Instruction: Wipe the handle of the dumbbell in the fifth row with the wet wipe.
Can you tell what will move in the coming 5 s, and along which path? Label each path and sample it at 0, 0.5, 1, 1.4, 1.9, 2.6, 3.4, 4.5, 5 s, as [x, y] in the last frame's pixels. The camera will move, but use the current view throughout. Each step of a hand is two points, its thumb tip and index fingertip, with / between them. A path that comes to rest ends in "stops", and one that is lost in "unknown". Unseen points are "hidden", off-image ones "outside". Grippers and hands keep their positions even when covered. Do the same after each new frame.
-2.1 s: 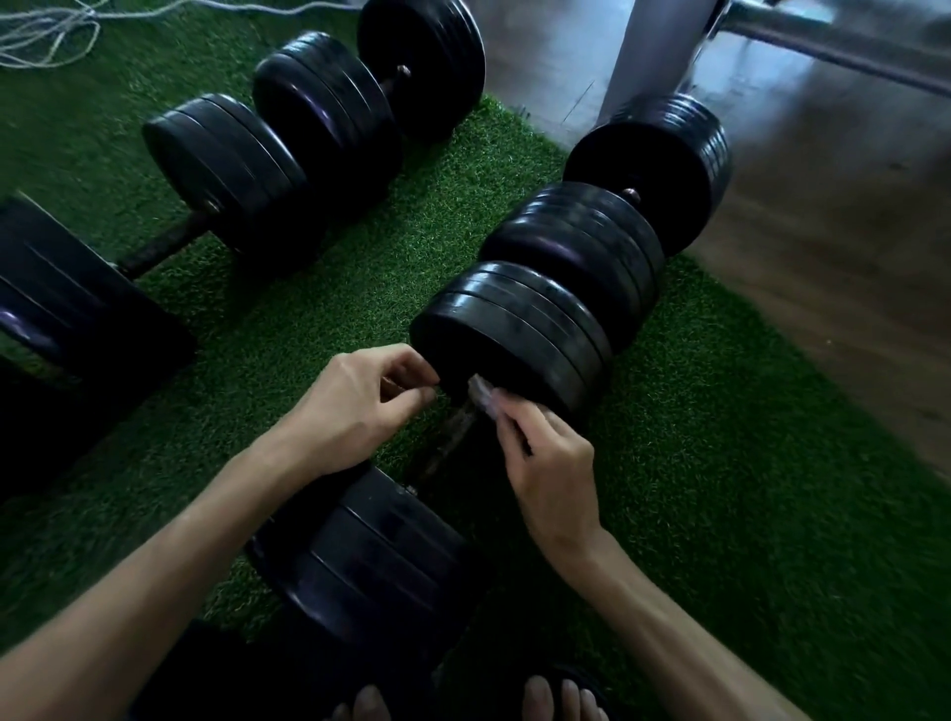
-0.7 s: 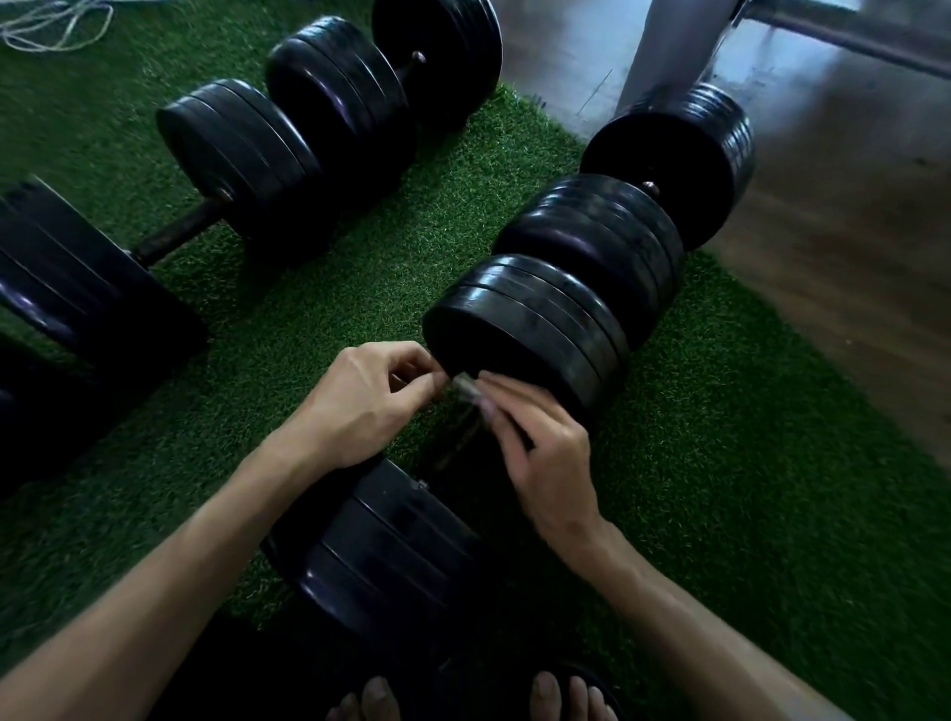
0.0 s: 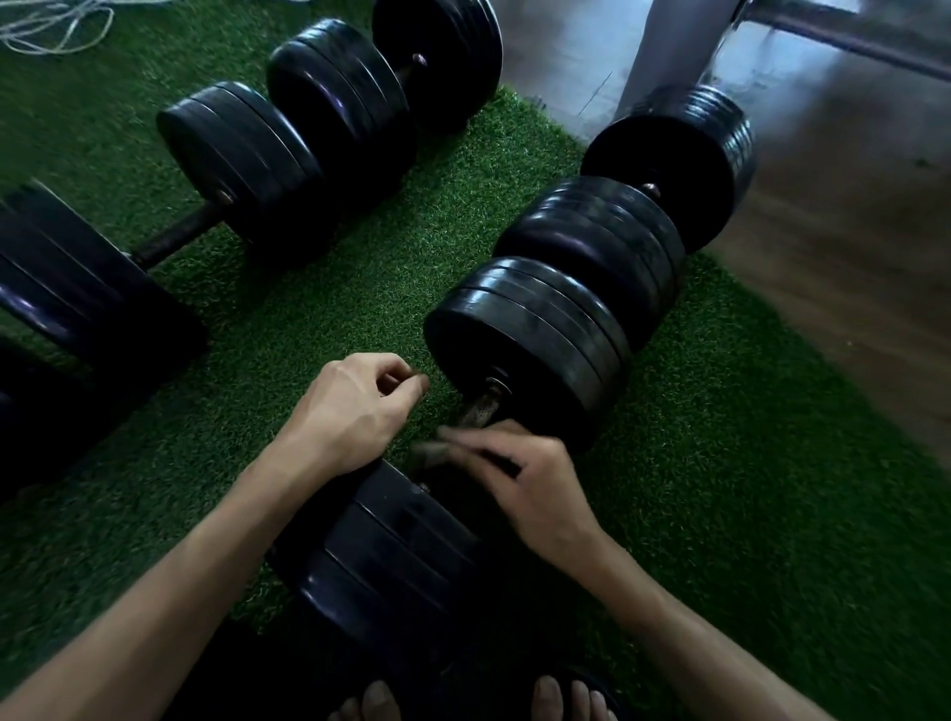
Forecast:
white wet wipe: [429, 452] [411, 466] [450, 400] [428, 420] [443, 425] [475, 389] [424, 436] [470, 439] [437, 476]
left hand: [427, 373]/[420, 395] [428, 372]/[418, 397] [427, 370]/[419, 396] [426, 372]/[419, 398] [446, 430]/[466, 412] [468, 397]/[475, 403] [421, 435]/[440, 434] [442, 390]/[449, 390] [448, 390]/[454, 392]
right hand: [459, 455]/[447, 422] [436, 473]/[421, 453] [457, 405]/[443, 393] [448, 414]/[429, 408] [467, 421]/[458, 417] [539, 332]/[534, 307] [521, 369]/[527, 322] [481, 457]/[475, 427] [452, 482]/[438, 464]

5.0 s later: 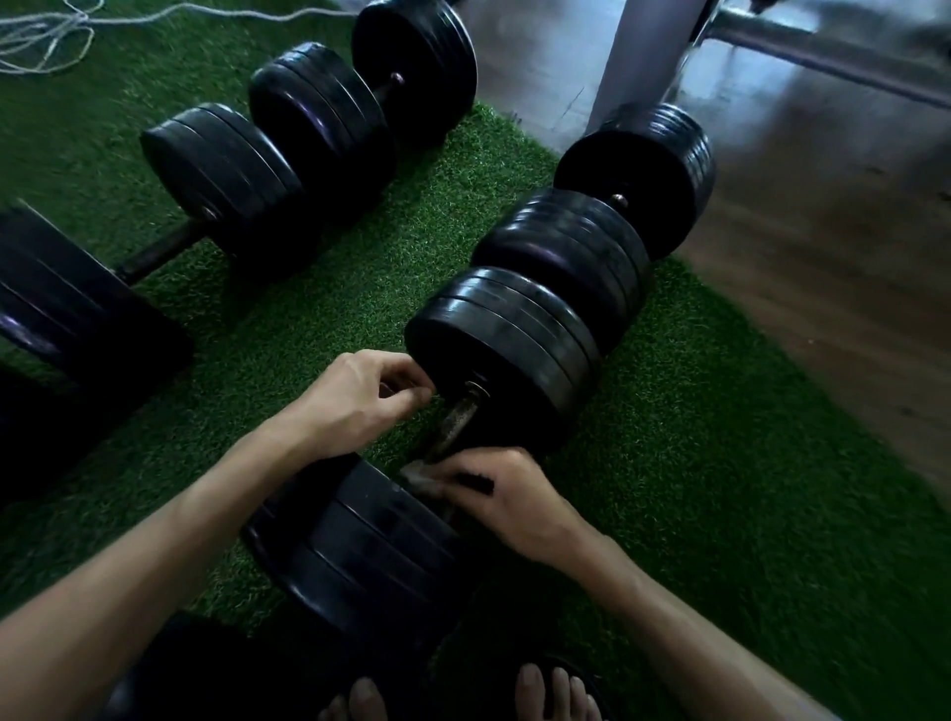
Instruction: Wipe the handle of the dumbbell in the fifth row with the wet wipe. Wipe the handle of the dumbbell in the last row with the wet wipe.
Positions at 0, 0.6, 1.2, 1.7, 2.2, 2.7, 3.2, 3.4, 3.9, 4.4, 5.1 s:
white wet wipe: [418, 476] [791, 211] hidden outside [712, 110] [562, 230] [566, 222] [583, 242] [586, 245] [596, 261] [588, 268]
left hand: [427, 394]/[433, 396] [639, 223]/[615, 221] unknown
right hand: [432, 481]/[419, 465] [846, 218]/[796, 215] unknown

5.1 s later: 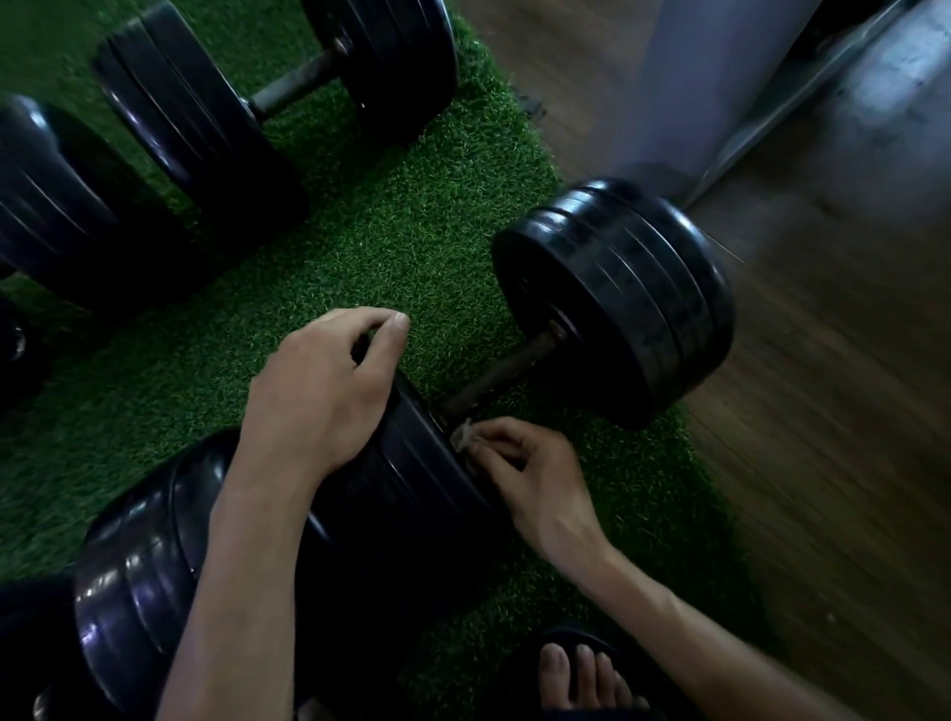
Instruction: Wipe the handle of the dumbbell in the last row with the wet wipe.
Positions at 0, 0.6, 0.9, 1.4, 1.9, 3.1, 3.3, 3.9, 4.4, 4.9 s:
white wet wipe: [462, 436] [421, 374] [419, 380] [419, 372] [410, 381] [531, 320] [532, 319] [535, 311] [557, 326] [560, 334]
left hand: [402, 308]/[406, 310] [400, 311]/[407, 313] [399, 310]/[404, 312] [398, 307]/[404, 308] [400, 310]/[403, 306] [539, 311]/[527, 318] [547, 310]/[523, 330] [535, 304]/[548, 312] [547, 326]/[561, 323] [557, 352]/[566, 338]
right hand: [471, 447]/[458, 446] [414, 370]/[421, 377] [421, 373]/[424, 376] [423, 367]/[423, 369] [425, 386]/[419, 393] [556, 204]/[548, 194] [557, 201]/[549, 191] [560, 190]/[554, 195] [562, 182]/[555, 192] [564, 187]/[559, 203]

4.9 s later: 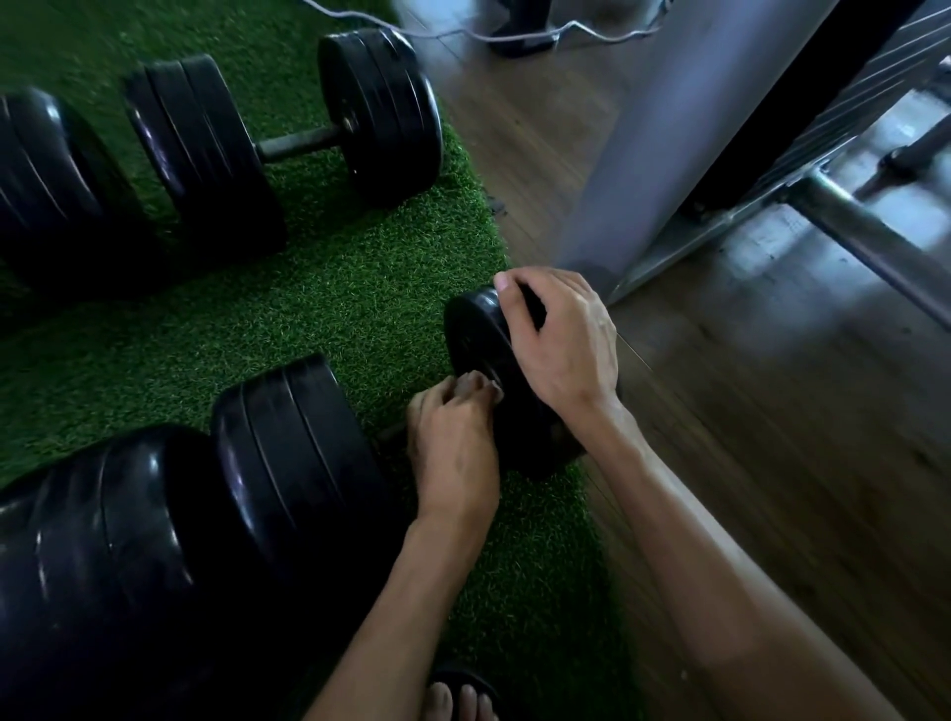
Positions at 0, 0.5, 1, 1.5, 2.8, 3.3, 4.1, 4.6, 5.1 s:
white wet wipe: [489, 388] [500, 400] [497, 422] [503, 423] [465, 366] [471, 351] [414, 380] [377, 432] [400, 395]
left hand: [484, 402]/[494, 392] [503, 407]/[512, 398] [494, 411]/[501, 405] [493, 412]/[505, 414] [467, 357]/[470, 372] [474, 335]/[481, 341] [386, 346]/[393, 333] [373, 336]/[382, 333] [379, 333]/[381, 334]
right hand: [507, 274]/[502, 284] [510, 272]/[505, 286] [512, 271]/[506, 286] [513, 272]/[507, 285] [520, 275]/[511, 288] [503, 288]/[500, 282] [425, 396]/[442, 406] [393, 430]/[381, 422] [414, 390]/[394, 390]

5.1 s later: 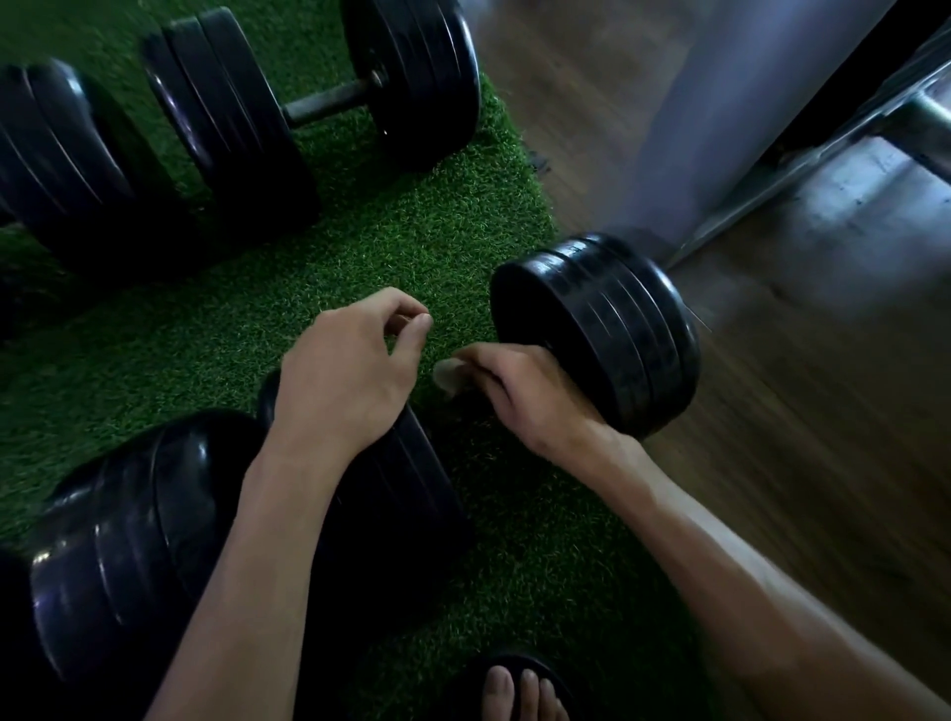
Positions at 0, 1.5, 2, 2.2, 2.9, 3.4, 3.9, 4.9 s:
white wet wipe: [449, 375] [437, 392] [469, 366] [461, 376] [480, 379] [467, 377] [479, 368] [514, 411]
right hand: [464, 369]/[442, 369] [449, 379]/[433, 386] [484, 361]/[464, 371] [478, 358]/[456, 372] [481, 392]/[486, 395] [478, 364]/[473, 384] [491, 373]/[494, 392] [518, 408]/[502, 404]

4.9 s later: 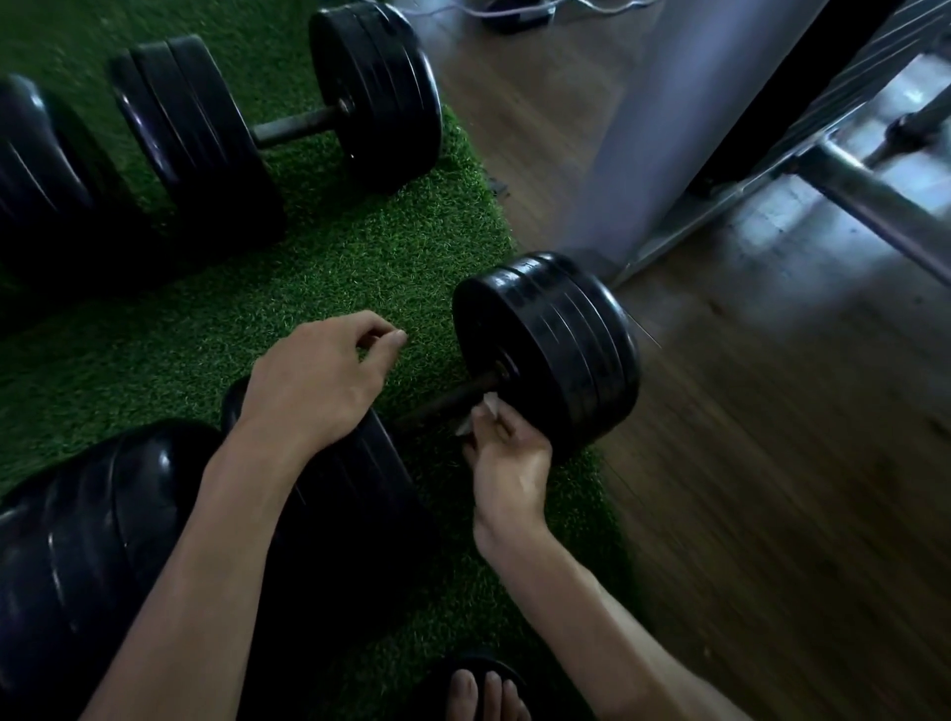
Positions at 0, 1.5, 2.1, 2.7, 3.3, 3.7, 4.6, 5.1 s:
white wet wipe: [474, 416] [424, 452] [421, 453] [439, 409] [404, 417] [400, 421] [490, 422] [455, 431]
right hand: [478, 413]/[463, 410] [441, 442]/[420, 441] [433, 447]/[415, 442] [452, 420]/[431, 400] [432, 443]/[414, 399] [423, 460]/[406, 409] [498, 434]/[481, 424] [458, 430]/[440, 454]

